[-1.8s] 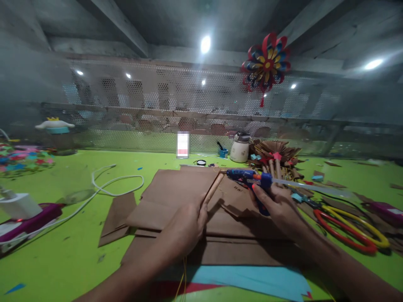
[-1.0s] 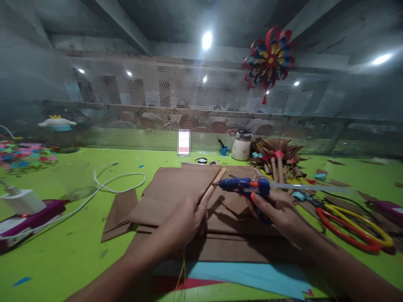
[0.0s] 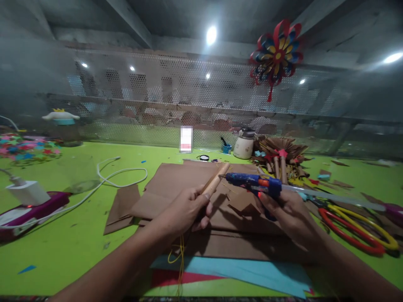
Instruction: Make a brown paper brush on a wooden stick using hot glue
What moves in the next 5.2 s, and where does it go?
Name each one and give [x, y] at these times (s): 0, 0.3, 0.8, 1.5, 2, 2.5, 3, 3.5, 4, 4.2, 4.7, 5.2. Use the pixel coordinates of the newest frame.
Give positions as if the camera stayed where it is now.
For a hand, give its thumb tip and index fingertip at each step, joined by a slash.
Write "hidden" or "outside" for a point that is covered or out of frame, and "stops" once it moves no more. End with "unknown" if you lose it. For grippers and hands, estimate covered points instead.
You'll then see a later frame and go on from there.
blue hot glue gun: [255, 183] [253, 190] [252, 190] [252, 190] [252, 186] [253, 199] [254, 201] [254, 201] [253, 201] [253, 198] [259, 185] [252, 203]
left hand: [215, 196]/[216, 199] [216, 194]/[214, 204] [216, 197]/[217, 204] [216, 196]/[217, 201] [219, 200]/[221, 199] [216, 200]/[217, 203] [219, 201]/[220, 206] [220, 203]/[221, 205] [221, 202]/[223, 207] [221, 201]/[221, 212] [219, 199]/[219, 209] [220, 202]/[219, 203]
right hand: [260, 197]/[266, 211] [259, 204]/[263, 218] [256, 204]/[254, 212] [258, 207]/[260, 215] [258, 200]/[261, 213] [258, 215]/[258, 223] [259, 219]/[260, 227] [260, 220]/[256, 224] [260, 217]/[254, 222] [260, 214]/[261, 223] [261, 201]/[259, 208] [258, 219]/[257, 225]

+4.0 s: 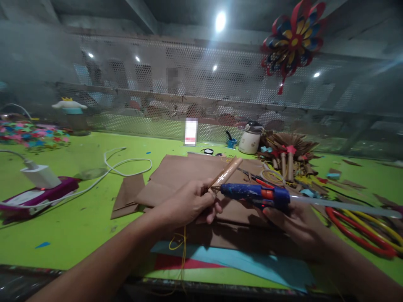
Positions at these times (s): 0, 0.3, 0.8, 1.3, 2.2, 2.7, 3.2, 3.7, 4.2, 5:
blue hot glue gun: [258, 195] [258, 192] [265, 179] [256, 196] [270, 170] [260, 187] [270, 171] [258, 194] [268, 169] [249, 172]
brown paper brush with stick handle: [212, 188] [211, 186] [210, 186] [210, 186] [209, 187] [207, 185] [209, 186] [208, 184] [209, 186] [195, 173]
yellow string: [183, 240] [182, 239] [181, 237] [180, 236] [180, 236] [179, 234] [179, 232] [179, 231] [180, 233] [169, 215]
left hand: [225, 194]/[226, 200] [224, 193]/[224, 203] [223, 191]/[222, 201] [223, 193]/[222, 195] [223, 189]/[221, 198] [222, 188]/[219, 197] [219, 191]/[220, 199] [220, 187]/[218, 197] [223, 189]/[220, 198] [203, 177]/[214, 161]
right hand: [264, 211]/[257, 216] [264, 208]/[264, 217] [266, 195]/[263, 202] [262, 213]/[260, 219] [269, 184]/[264, 187] [262, 203]/[255, 201] [266, 184]/[262, 183] [258, 209]/[248, 197] [265, 180]/[261, 182] [252, 180]/[250, 176]

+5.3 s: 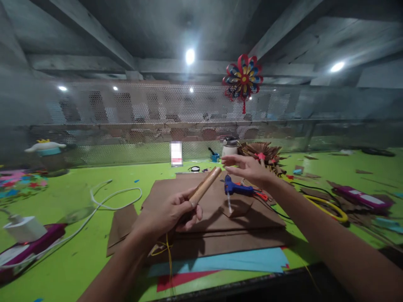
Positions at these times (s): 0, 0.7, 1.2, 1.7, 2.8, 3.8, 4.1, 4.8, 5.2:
brown paper brush with stick handle: [192, 201] [198, 208] [202, 209] [206, 211] [208, 215] [211, 217] [211, 218] [212, 221] [213, 222]
yellow string: [166, 245] [165, 251] [169, 250] [171, 252] [176, 256] [179, 255] [181, 254] [182, 256] [183, 258]
left hand: [201, 204]/[207, 188] [205, 211]/[211, 190] [207, 213]/[213, 190] [209, 215]/[217, 193] [213, 220]/[222, 197] [218, 216]/[221, 207] [219, 219]/[222, 208] [221, 220]/[218, 213] [226, 224]/[220, 217]
right hand: [229, 170]/[222, 161] [234, 180]/[229, 175] [236, 180]/[232, 177] [242, 187]/[233, 181] [237, 185]/[231, 193] [234, 197]/[227, 203] [233, 204]/[223, 206] [232, 215]/[221, 214] [231, 220]/[219, 219]

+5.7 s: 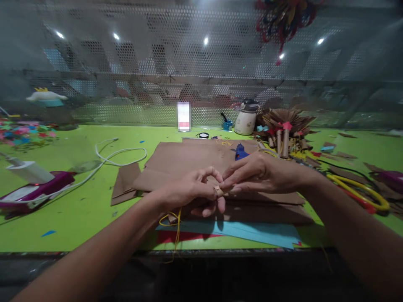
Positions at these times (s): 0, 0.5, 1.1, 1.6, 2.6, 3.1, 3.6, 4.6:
brown paper brush with stick handle: [215, 192] [214, 191] [214, 187] [208, 186] [214, 186] [215, 182] [211, 181] [206, 172]
yellow string: [176, 219] [175, 215] [174, 212] [170, 212] [171, 216] [172, 217] [169, 218] [162, 215]
left hand: [222, 197]/[222, 183] [219, 195]/[221, 183] [216, 192]/[222, 180] [210, 187]/[217, 174] [223, 194]/[221, 189] [221, 186]/[218, 186] [213, 183]/[211, 188] [202, 175]/[202, 179]
right hand: [238, 194]/[221, 195] [235, 197]/[219, 196] [234, 187]/[226, 185] [241, 177]/[235, 176] [238, 180]/[234, 182] [241, 180]/[239, 176] [239, 175]/[224, 155] [239, 159]/[230, 149]

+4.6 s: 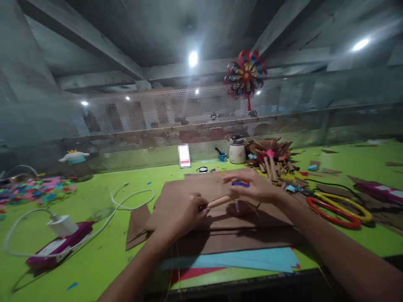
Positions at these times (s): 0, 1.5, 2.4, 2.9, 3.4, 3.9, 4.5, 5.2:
brown paper brush with stick handle: [208, 206] [215, 198] [210, 200] [220, 180] [223, 180] [220, 170] [218, 180] [225, 169]
yellow string: [176, 252] [185, 239] [187, 238] [198, 203] [168, 203] [146, 207] [176, 216] hidden
left hand: [206, 208]/[207, 212] [207, 198]/[209, 202] [213, 207]/[215, 184] [209, 187]/[208, 183] [170, 174]/[173, 178] [151, 158]/[157, 143] [178, 177]/[181, 179] unknown
right hand: [231, 191]/[224, 183] [245, 165]/[248, 172] [231, 199]/[235, 201] [240, 184]/[241, 183] [242, 185]/[243, 184] [234, 182]/[237, 183] [234, 188]/[238, 188] [240, 179]/[242, 184]

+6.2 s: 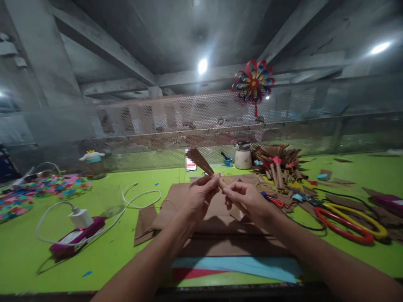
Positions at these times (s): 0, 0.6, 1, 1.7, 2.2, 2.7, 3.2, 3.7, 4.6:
brown paper brush with stick handle: [217, 180] [209, 179] [207, 179] [207, 177] [204, 174] [203, 173] [202, 173] [208, 179] [211, 178]
left hand: [219, 179]/[220, 178] [213, 180]/[213, 179] [209, 177]/[211, 177] [212, 182]/[212, 181] [207, 179]/[208, 177] [205, 178]/[208, 176] [204, 178]/[208, 177] [211, 184]/[211, 181] [214, 187]/[215, 186]
right hand: [226, 191]/[227, 197] [218, 202]/[217, 198] [218, 206]/[217, 201] [218, 203]/[219, 191] [217, 205]/[225, 214] [216, 214]/[224, 215] [217, 218]/[227, 219] [217, 206]/[222, 221] [213, 210]/[221, 223]

